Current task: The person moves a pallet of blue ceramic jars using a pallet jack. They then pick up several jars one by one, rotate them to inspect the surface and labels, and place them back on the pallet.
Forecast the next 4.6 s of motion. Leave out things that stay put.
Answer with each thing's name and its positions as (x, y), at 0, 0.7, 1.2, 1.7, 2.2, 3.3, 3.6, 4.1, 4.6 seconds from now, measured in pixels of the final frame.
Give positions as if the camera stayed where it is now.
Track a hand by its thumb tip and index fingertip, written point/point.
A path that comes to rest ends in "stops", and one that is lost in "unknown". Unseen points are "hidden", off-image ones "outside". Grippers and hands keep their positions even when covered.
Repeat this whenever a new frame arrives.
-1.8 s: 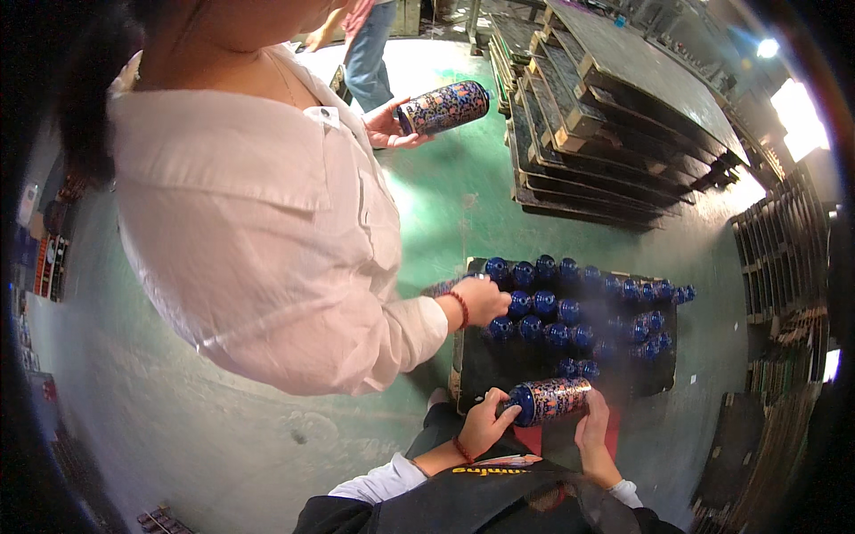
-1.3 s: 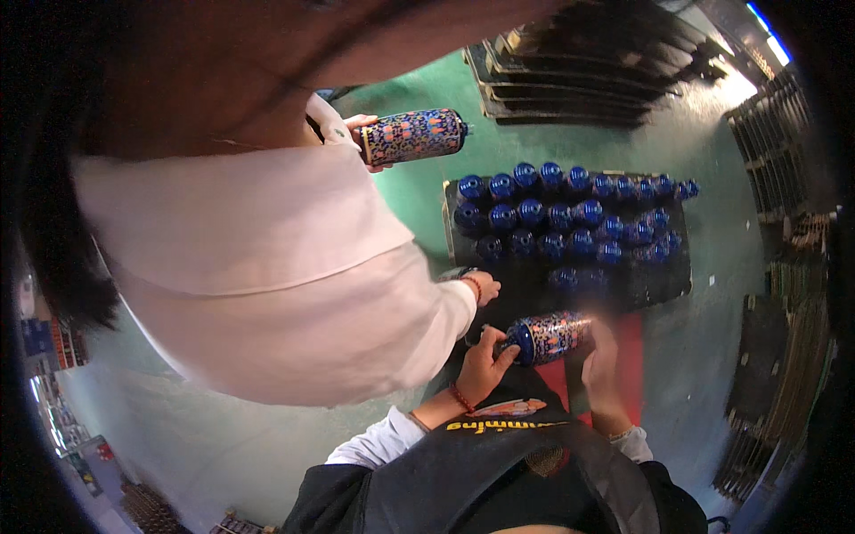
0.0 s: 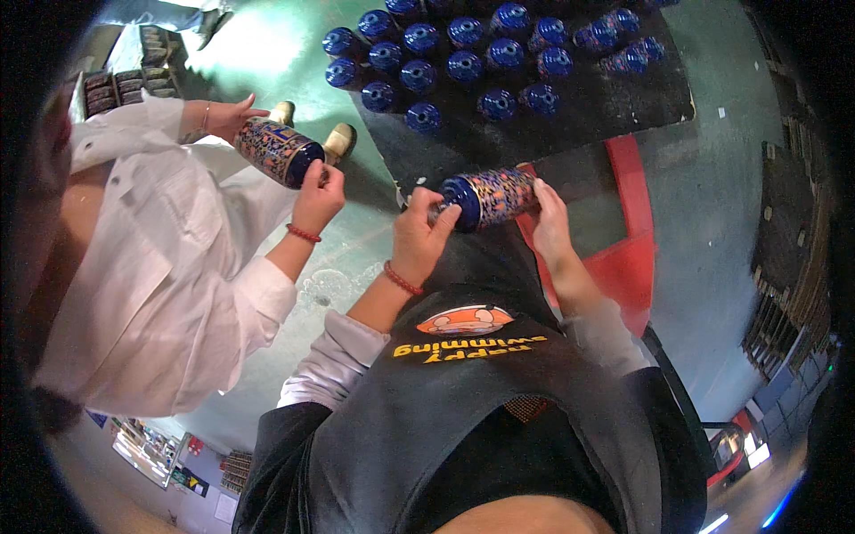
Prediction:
blue patterned ceramic bottle: (486, 198) (467, 135) stops
left hand: (456, 209)/(439, 202) (473, 142)/(464, 135) (469, 147)/(458, 125) (439, 244)/(432, 223) (372, 323)/(363, 313) (432, 320)/(424, 312) (426, 311)/(420, 303) (405, 305)/(402, 299) (375, 312)/(372, 307)
right hand: (539, 183)/(525, 178) (558, 238)/(553, 234) (561, 251)/(558, 245) (551, 286)/(554, 279) (526, 325)/(528, 319) (556, 340)/(560, 333) (546, 346)/(553, 344) (519, 336)/(529, 321) (522, 359)/(529, 347)

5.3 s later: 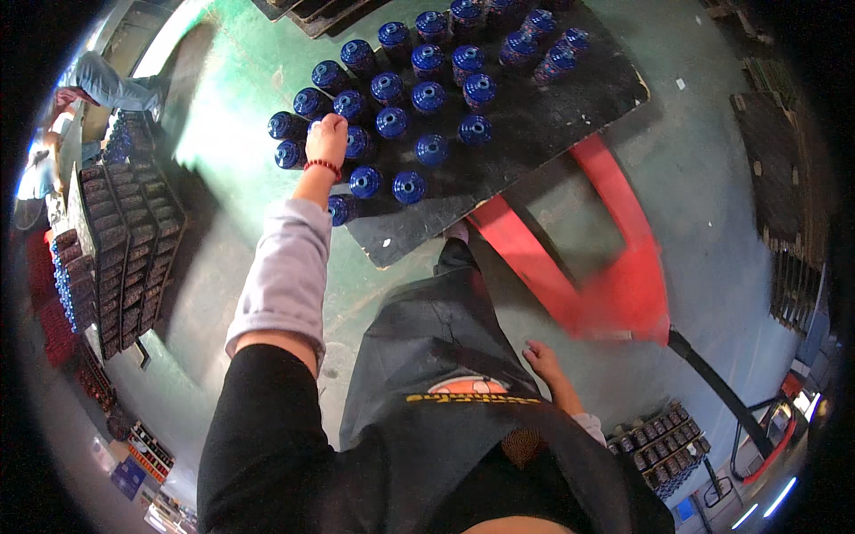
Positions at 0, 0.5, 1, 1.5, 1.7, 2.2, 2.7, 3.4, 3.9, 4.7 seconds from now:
blue patterned ceramic bottle: (351, 107) (350, 105) (323, 88) (268, 179) (262, 197) (237, 240) (235, 255) (237, 272) (239, 283) (239, 308)
left hand: (346, 119)/(341, 121) (355, 110)/(343, 101) (316, 105)/(307, 95) (218, 218)/(221, 203) (224, 243)/(222, 223) (214, 267)/(214, 249) (219, 280)/(220, 260) (201, 289)/(202, 280) (193, 274)/(204, 267) (197, 259)/(212, 255)
right hand: (523, 353)/(525, 342) (514, 354)/(517, 346) (483, 254)/(486, 237) (338, 165)/(345, 149) (325, 206)/(335, 159) (302, 276)/(278, 219) (286, 293)/(262, 241) (307, 272)/(307, 225) (307, 281)/(303, 260) (268, 309)/(289, 259)

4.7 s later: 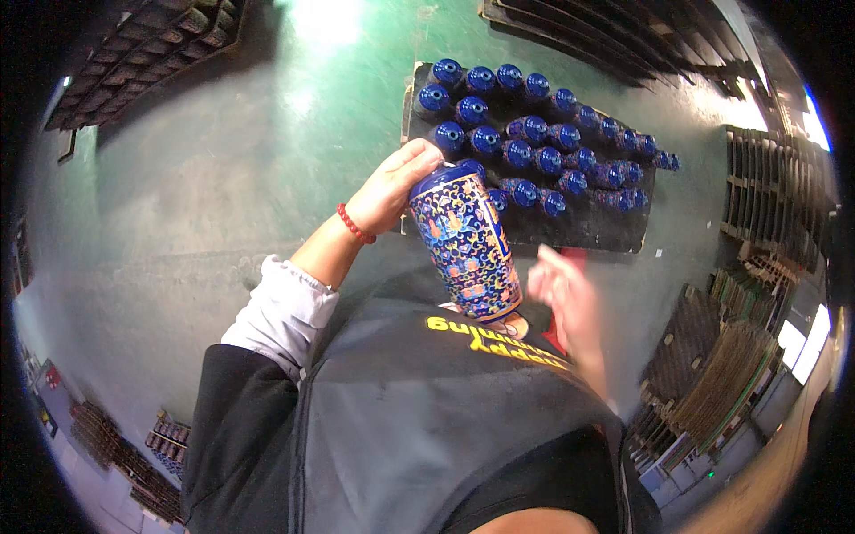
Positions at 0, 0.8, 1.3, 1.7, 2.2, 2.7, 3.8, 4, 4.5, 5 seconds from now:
blue patterned ceramic bottle: (465, 240) (481, 255) (476, 259) (472, 262) (472, 262) (476, 258) (495, 251) (498, 250) stops
left hand: (433, 153)/(444, 163) (447, 287)/(481, 243) (438, 292)/(465, 260) (474, 248)/(450, 179) (466, 248)/(455, 178) (462, 243)/(460, 178) (492, 230)/(488, 177) (487, 231)/(494, 175) (493, 229)/(502, 173) (496, 231)/(504, 173)
right hand: (555, 283)/(540, 247) (505, 246)/(478, 202) (513, 254)/(480, 203) (496, 267)/(483, 207) (497, 267)/(483, 207) (503, 261)/(486, 207) (520, 255)/(506, 204) (525, 255)/(511, 206) (534, 256)/(515, 209) (536, 255)/(517, 205)

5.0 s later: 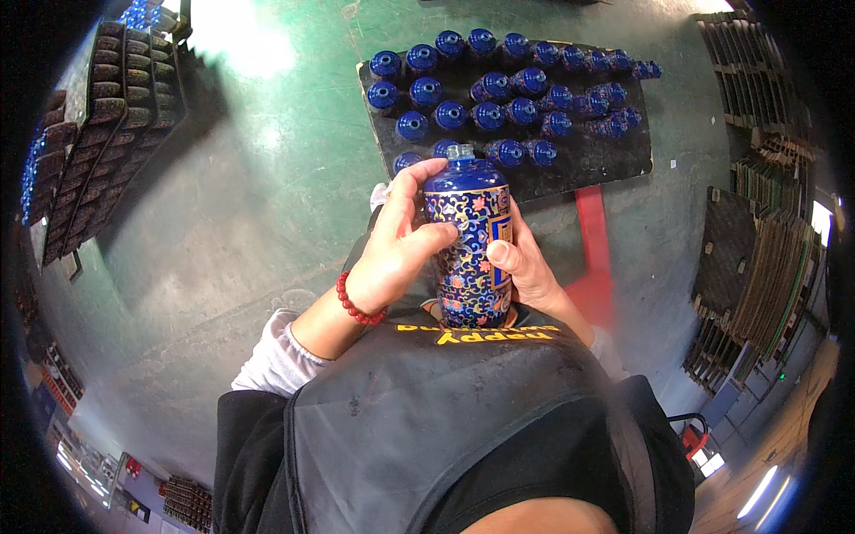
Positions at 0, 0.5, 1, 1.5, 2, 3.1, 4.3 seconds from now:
blue patterned ceramic bottle: (469, 242) (465, 247) (478, 239) (535, 200) (505, 65) (463, 71) (459, 76)
left hand: (452, 231)/(447, 163) (448, 230)/(430, 171) (449, 200)/(450, 153) (516, 198)/(523, 167) (491, 57)/(482, 44) (462, 77)/(460, 63) (499, 78)/(491, 68)
right hand: (497, 244)/(476, 188) (489, 247)/(472, 191) (480, 275)/(477, 169) (502, 261)/(549, 161) (535, 277)/(553, 250) (515, 286)/(527, 267) (528, 270)/(536, 255)

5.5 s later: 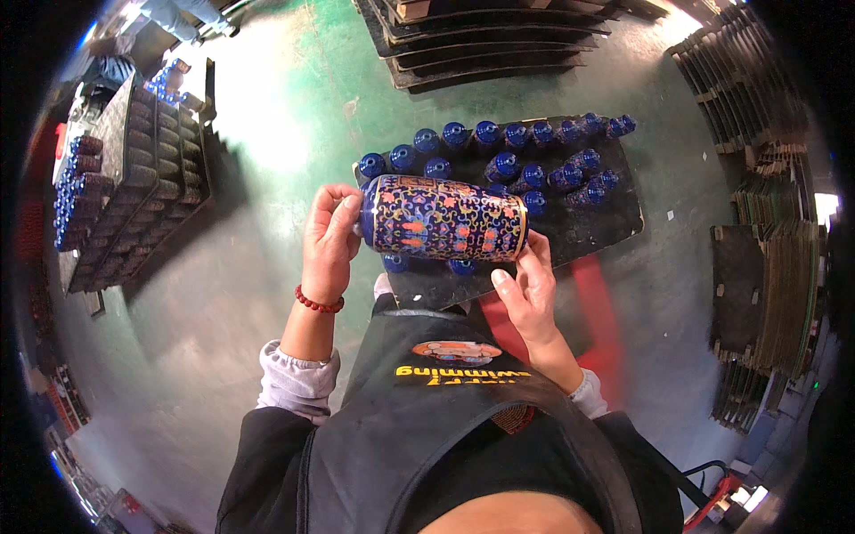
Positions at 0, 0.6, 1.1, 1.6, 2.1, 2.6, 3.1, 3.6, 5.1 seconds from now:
blue patterned ceramic bottle: (444, 219) (445, 254) (444, 259) (441, 261) (443, 258) (438, 246) (414, 244) (393, 249) (364, 242)
left hand: (353, 196)/(357, 201) (366, 238)/(374, 237) (364, 246)/(376, 250) (366, 254)/(372, 252) (365, 252)/(373, 250) (361, 257)/(364, 245) (346, 278)/(341, 257) (330, 280)/(324, 261) (300, 245)/(314, 241)
right hand: (498, 274)/(504, 235) (507, 302)/(518, 249) (501, 292)/(515, 245) (499, 291)/(514, 251) (503, 289)/(516, 250) (503, 279)/(515, 242) (489, 271)/(499, 233) (469, 279)/(481, 254) (434, 270)/(441, 229)

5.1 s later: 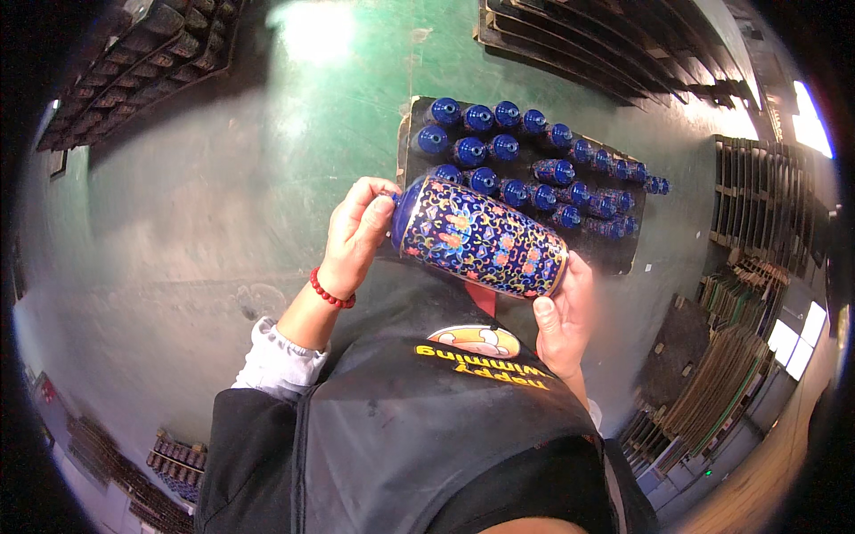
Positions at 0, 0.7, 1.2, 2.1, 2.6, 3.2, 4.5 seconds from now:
blue patterned ceramic bottle: (480, 238) (439, 288) (431, 295) (421, 290) (428, 285) (438, 282) (539, 159)
left hand: (385, 197)/(397, 195) (438, 197)/(448, 210) (429, 201)/(437, 219) (433, 201)/(429, 212) (416, 197)/(434, 205) (430, 202)/(439, 204) (542, 161)/(539, 149)
right hand: (539, 300)/(554, 256) (478, 271)/(470, 221) (439, 276)/(436, 227) (452, 283)/(410, 258) (469, 267)/(401, 269) (479, 260)/(410, 265) (520, 329)/(514, 318)

